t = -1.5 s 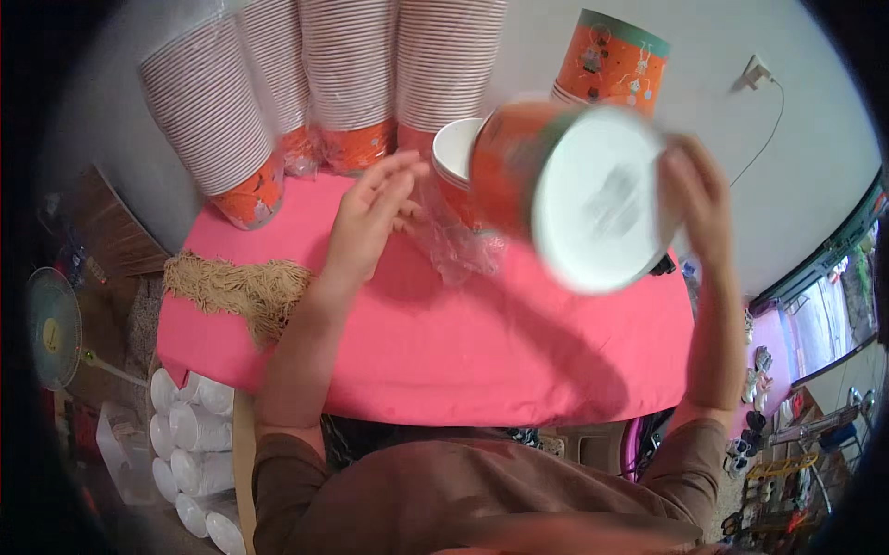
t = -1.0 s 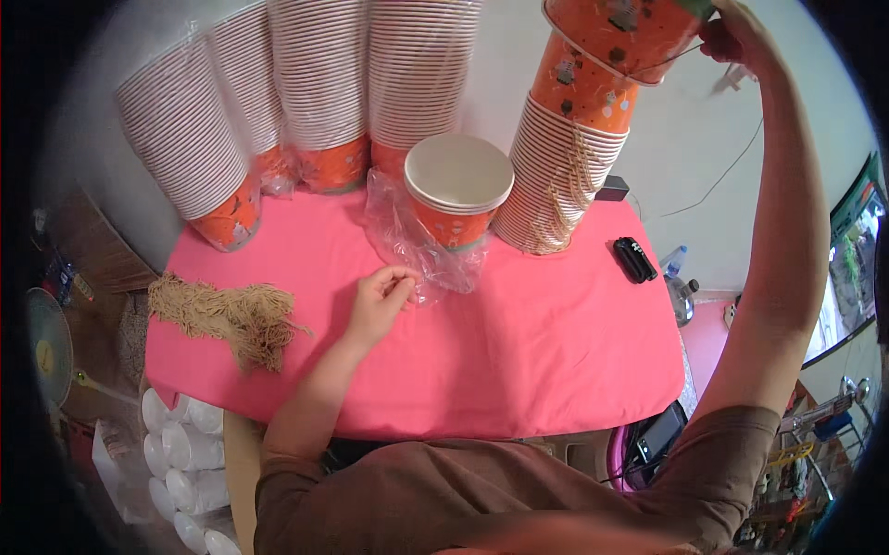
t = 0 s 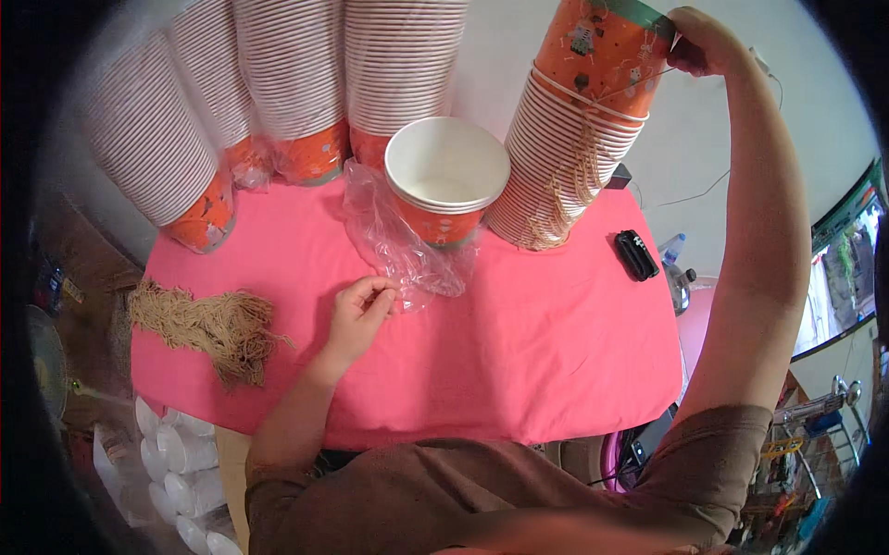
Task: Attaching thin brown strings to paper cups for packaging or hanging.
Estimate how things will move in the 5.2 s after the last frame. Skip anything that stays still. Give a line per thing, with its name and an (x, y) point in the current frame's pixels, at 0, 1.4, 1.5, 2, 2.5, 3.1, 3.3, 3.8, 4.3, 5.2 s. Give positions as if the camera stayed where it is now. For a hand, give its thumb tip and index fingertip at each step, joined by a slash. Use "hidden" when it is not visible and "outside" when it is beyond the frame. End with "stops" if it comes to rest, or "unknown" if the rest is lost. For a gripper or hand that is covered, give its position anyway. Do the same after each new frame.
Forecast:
orange paper cup: (446, 173) (446, 173) (446, 173) (446, 173) (446, 169) (436, 170) (450, 164) (409, 241) (361, 299) (377, 309)
left hand: (389, 293)/(396, 289) (384, 298)/(389, 293) (390, 295)/(396, 289) (392, 297)/(398, 294) (397, 290)/(402, 284) (462, 211)/(377, 167) (475, 210)/(393, 162) (341, 214)/(339, 188) (373, 357)/(300, 285) (275, 347)/(274, 339)
right hand: (658, 28)/(664, 42) (657, 26)/(659, 59) (671, 37)/(655, 63) (608, 187)/(634, 209) (455, 209)/(459, 202) (429, 207)/(432, 201) (436, 197)/(439, 189) (516, 221)/(504, 222) (426, 359)/(402, 346) (417, 376)/(401, 353)

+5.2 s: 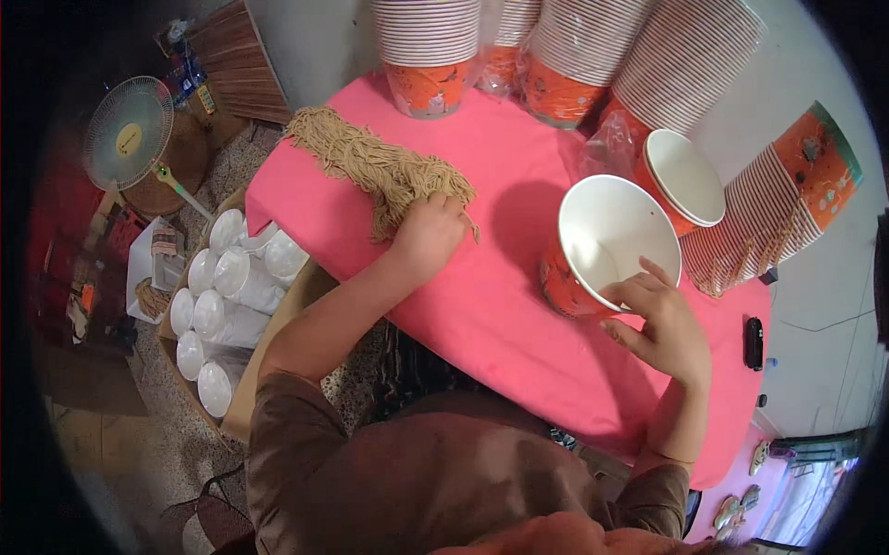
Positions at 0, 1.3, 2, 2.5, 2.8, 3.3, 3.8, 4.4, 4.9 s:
orange paper cup: (611, 250) (623, 266) stops
thin brown string: hidden (476, 269) (485, 282) (561, 288) (639, 297) (561, 295) (613, 297) (588, 260) (587, 294)
left hand: (451, 232)/(454, 224) (557, 307)/(552, 308) (566, 306)/(564, 305) (541, 303)/(549, 280) (508, 305)/(524, 302) (527, 311)/(549, 308) (561, 262)/(572, 268) (561, 280)/(573, 282) (556, 278)/(568, 283)
right hand: (610, 325)/(609, 298) (611, 306)/(608, 297) (601, 300)/(593, 288) (700, 283)/(706, 276) (763, 312)/(765, 313) (689, 310)/(690, 286) (637, 306)/(632, 299) (610, 242)/(611, 230) (609, 313)/(619, 304)

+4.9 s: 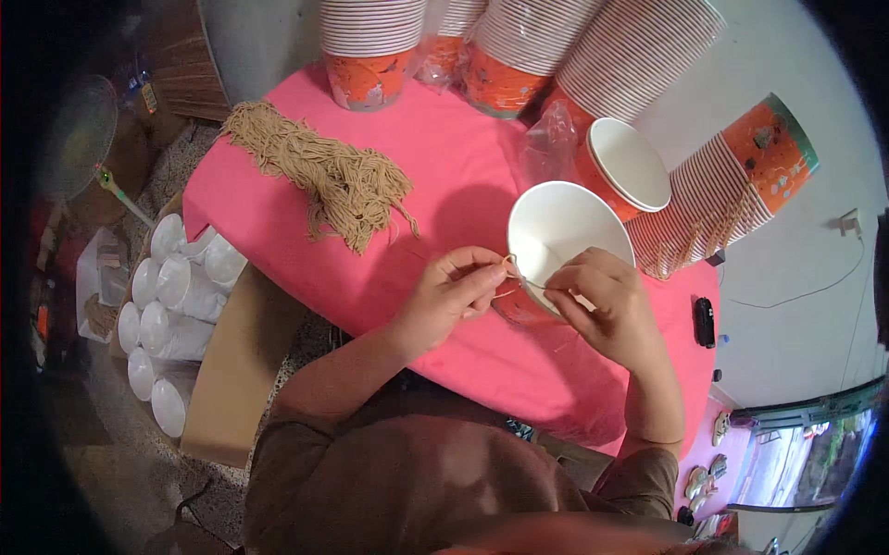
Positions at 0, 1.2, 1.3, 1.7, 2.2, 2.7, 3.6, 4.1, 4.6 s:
thin brown string: (529, 283) (494, 281) (496, 279) (497, 271) (511, 276) (511, 279) (523, 262) (519, 267) (517, 258)
left hand: (496, 269)/(509, 273) (501, 288)/(502, 275) (501, 285)/(499, 276) (501, 277)/(500, 268) (493, 277)/(498, 273) (494, 278)/(504, 272) (493, 279)/(500, 279) (491, 289)/(497, 293) (505, 269)/(507, 256)
right hand: (554, 300)/(564, 291) (517, 284)/(523, 272) (516, 281)/(521, 270) (513, 277)/(524, 273) (527, 278)/(523, 266) (526, 277)/(524, 269) (541, 252)/(538, 248) (537, 252)/(535, 251) (525, 253)/(526, 248)

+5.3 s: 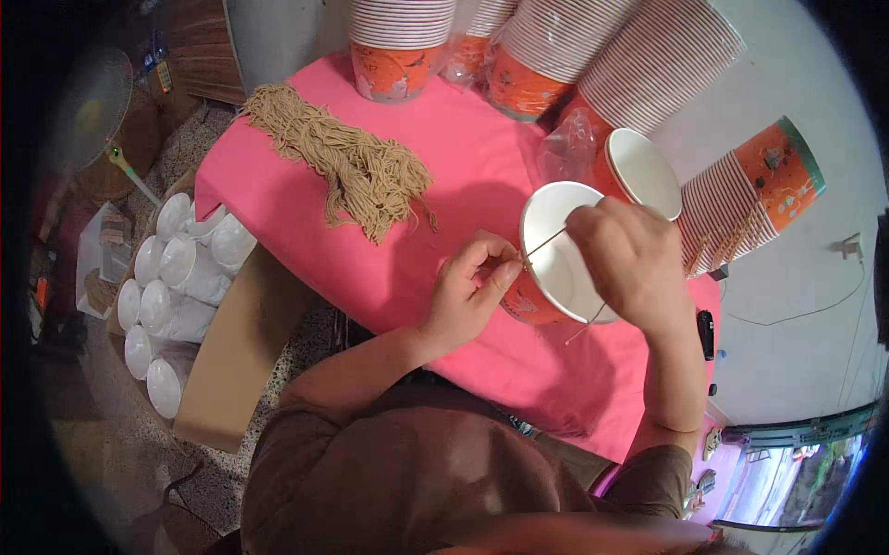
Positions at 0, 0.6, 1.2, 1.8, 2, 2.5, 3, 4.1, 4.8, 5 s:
orange paper cup: (572, 254) (581, 251) (580, 249) (584, 234) (593, 239) (593, 237) (595, 243) (602, 245) stops
thin brown string: (547, 241) (568, 219) (600, 225) (554, 312) (541, 316) (530, 314) (533, 319) (534, 293) (535, 289) (555, 300)
left hand: (515, 266)/(514, 259) (533, 263)/(525, 261) (505, 247)/(510, 234) (533, 257)/(556, 249) (538, 260)/(562, 250) (545, 257)/(561, 250) (542, 255)/(562, 246) (548, 272)/(546, 281) (548, 263)/(550, 268) (519, 257)/(525, 253)
right hand: (578, 253)/(579, 221) (603, 201)/(608, 170) (651, 192)/(659, 188) (574, 408)/(585, 399) (553, 392)/(562, 390) (515, 396)/(525, 392) (516, 399)/(513, 386) (522, 305)/(510, 314) (522, 327)/(530, 317) (557, 338)/(564, 318)

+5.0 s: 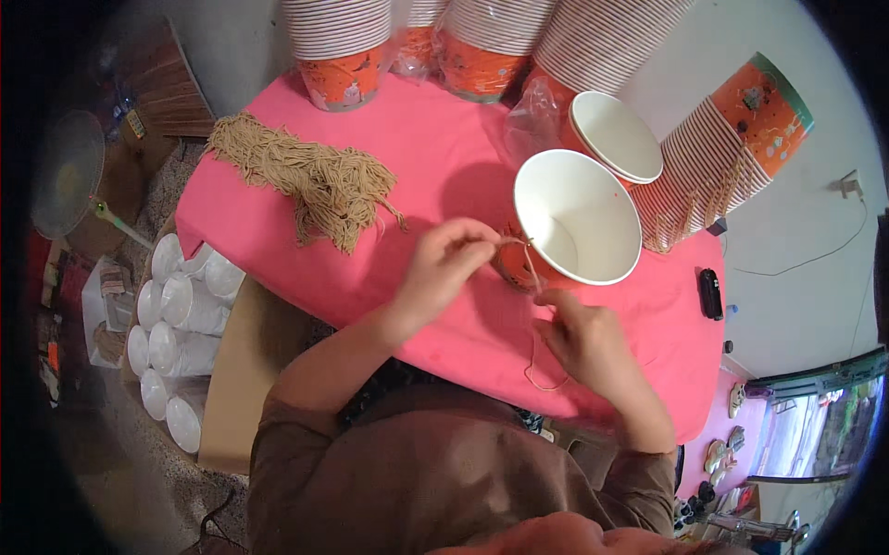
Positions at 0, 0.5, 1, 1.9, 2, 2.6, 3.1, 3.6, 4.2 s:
orange paper cup: (574, 221) (576, 220) (554, 227) (535, 205) (535, 206) (534, 206) (539, 206) (533, 208) (567, 223)
thin brown string: (535, 284) (594, 338) (581, 249) (580, 207) (571, 222) (565, 210) (506, 182) (515, 200) (565, 216)
left hand: (490, 245)/(496, 240) (554, 323)/(576, 272) (471, 259)/(489, 229) (514, 264)/(524, 264) (504, 265)/(518, 261) (521, 270)/(528, 265) (527, 263)/(524, 265) (494, 261)/(502, 246) (486, 310)/(512, 293)
right hand: (544, 324)/(548, 302) (635, 416)/(629, 395) (695, 281)/(680, 270) (663, 191)/(649, 170) (621, 192)/(605, 179) (624, 197)/(608, 184) (543, 276)/(532, 229) (557, 252)/(552, 247) (555, 297)/(557, 289)

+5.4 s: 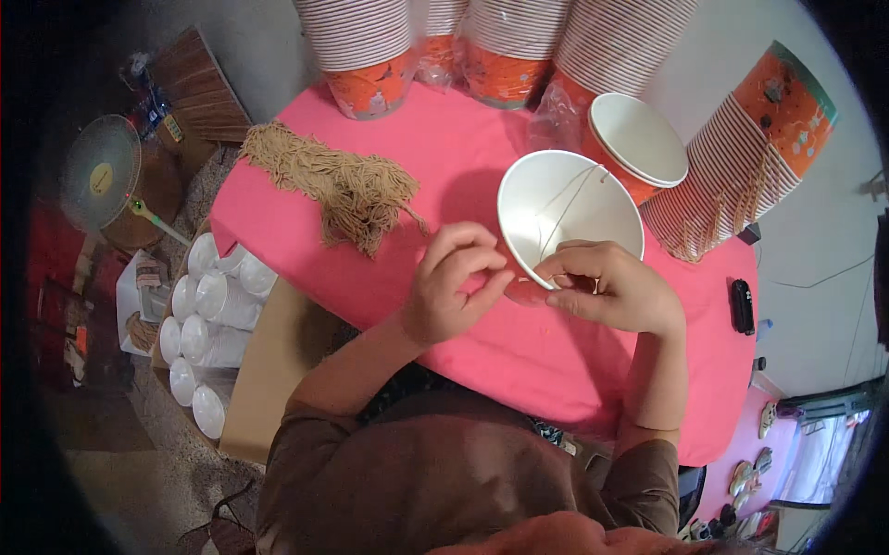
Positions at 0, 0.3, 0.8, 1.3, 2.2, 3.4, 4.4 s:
thin brown string: (560, 219) (552, 223) (481, 259) (506, 253) (530, 222) (526, 206) (516, 210)
left hand: (509, 271)/(499, 257) (523, 283)/(516, 272) (416, 230)/(420, 232) (500, 241)/(509, 242) (503, 245)/(515, 259) (514, 291)/(515, 284) (490, 276)/(495, 275)
right hand: (553, 304)/(544, 283) (545, 301)/(538, 280) (588, 270)/(581, 246) (546, 261)/(538, 248) (550, 280)/(531, 252) (522, 283)/(535, 271) (521, 288)/(516, 267)

